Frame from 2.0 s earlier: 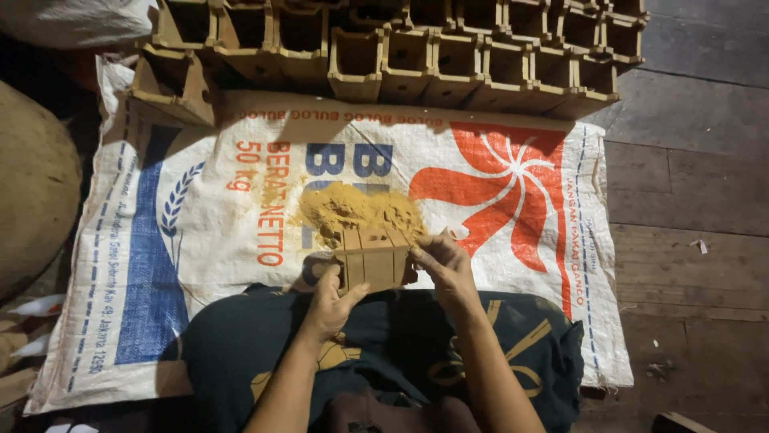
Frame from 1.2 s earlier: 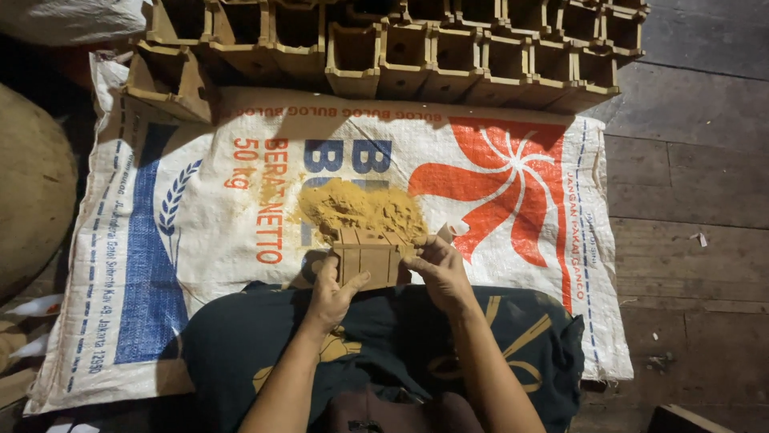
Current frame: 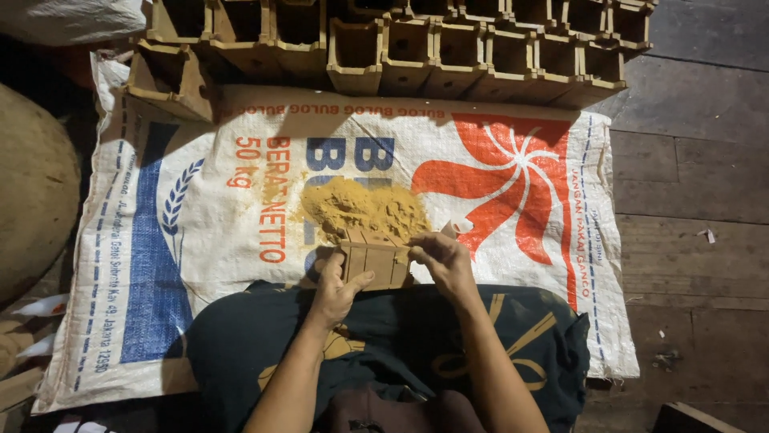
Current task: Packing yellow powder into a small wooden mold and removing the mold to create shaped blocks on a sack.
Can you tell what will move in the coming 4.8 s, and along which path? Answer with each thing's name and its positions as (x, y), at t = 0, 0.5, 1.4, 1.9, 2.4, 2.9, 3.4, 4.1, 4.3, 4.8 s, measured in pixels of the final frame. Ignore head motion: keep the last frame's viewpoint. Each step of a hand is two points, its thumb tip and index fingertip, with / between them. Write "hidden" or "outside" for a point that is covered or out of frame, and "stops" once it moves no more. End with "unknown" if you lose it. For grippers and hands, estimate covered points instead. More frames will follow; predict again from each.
right hand: (404, 251)/(408, 239) (404, 254)/(406, 243) (418, 242)/(421, 239) (395, 256)/(404, 247) (398, 244)/(403, 237) (417, 243)/(421, 240) (395, 250)/(398, 238) (412, 239)/(417, 234) (397, 253)/(398, 250) (392, 251)/(389, 241)

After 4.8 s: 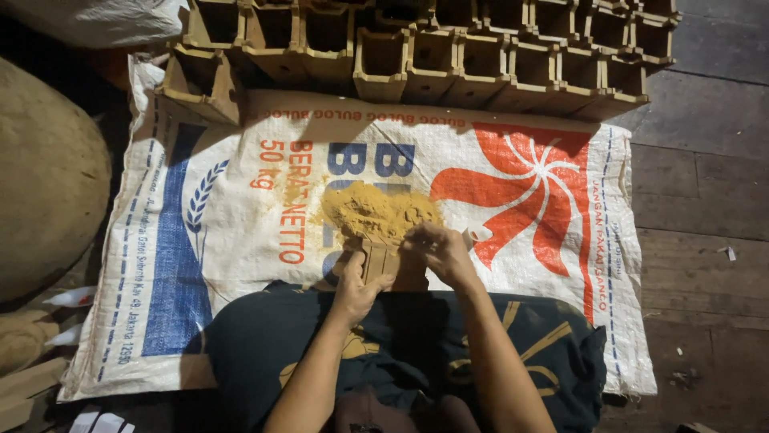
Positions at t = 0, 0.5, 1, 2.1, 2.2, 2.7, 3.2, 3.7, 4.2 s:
left hand: (400, 274)/(383, 268) (399, 277)/(382, 266) (392, 276)/(381, 262) (395, 280)/(384, 260) (388, 281)/(385, 261) (396, 284)/(386, 270) (399, 280)/(385, 264) (378, 290)/(386, 261) (396, 283)/(390, 258)
right hand: (405, 252)/(403, 242) (422, 230)/(428, 227) (397, 255)/(397, 250) (406, 245)/(408, 240) (396, 256)/(396, 249) (407, 236)/(402, 227) (428, 235)/(426, 232) (382, 247)/(383, 241) (419, 217)/(412, 213)

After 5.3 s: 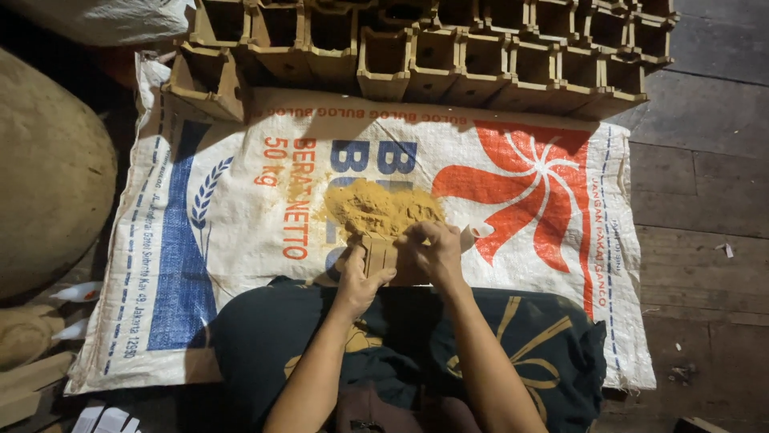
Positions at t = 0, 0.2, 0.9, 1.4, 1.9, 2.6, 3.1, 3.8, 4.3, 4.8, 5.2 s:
right hand: (407, 242)/(403, 235) (417, 233)/(412, 224) (402, 252)/(401, 250) (395, 240)/(394, 233) (430, 234)/(429, 238) (412, 251)/(413, 237) (430, 260)/(428, 242) (417, 257)/(427, 233) (430, 254)/(436, 244) (413, 250)/(419, 238) (431, 239)/(431, 230)

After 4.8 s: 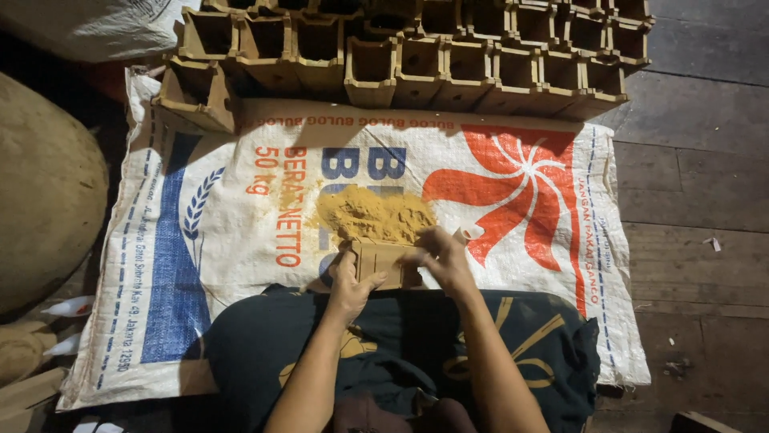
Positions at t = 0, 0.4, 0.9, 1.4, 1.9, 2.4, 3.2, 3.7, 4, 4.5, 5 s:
right hand: (406, 250)/(412, 237) (424, 238)/(424, 229) (406, 246)/(402, 240) (388, 240)/(390, 237) (398, 229)/(392, 218) (421, 235)/(421, 233) (415, 237)/(414, 230) (387, 247)/(390, 242) (383, 243)/(387, 237) (478, 245)/(495, 249) (471, 234)/(473, 229)

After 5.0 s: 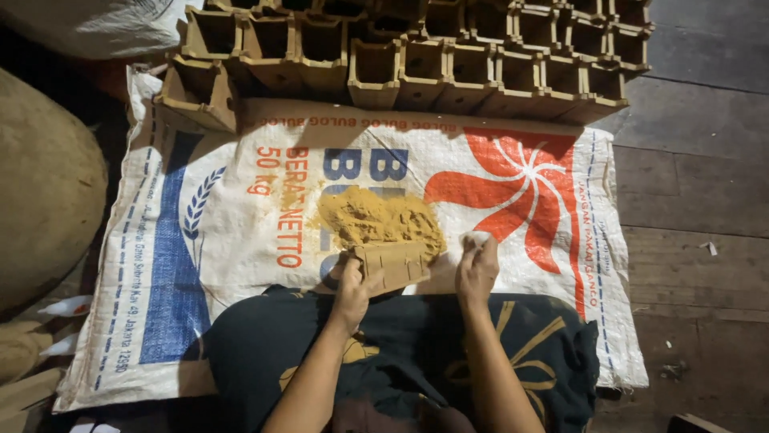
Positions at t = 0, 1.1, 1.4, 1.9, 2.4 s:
small white glue bottle: (475, 242) (378, 270) stops
left hand: (380, 273)/(373, 251) (344, 250)/(377, 258) (347, 258)/(374, 261) stops
right hand: (469, 241)/(472, 236) (386, 279)/(388, 266) stops

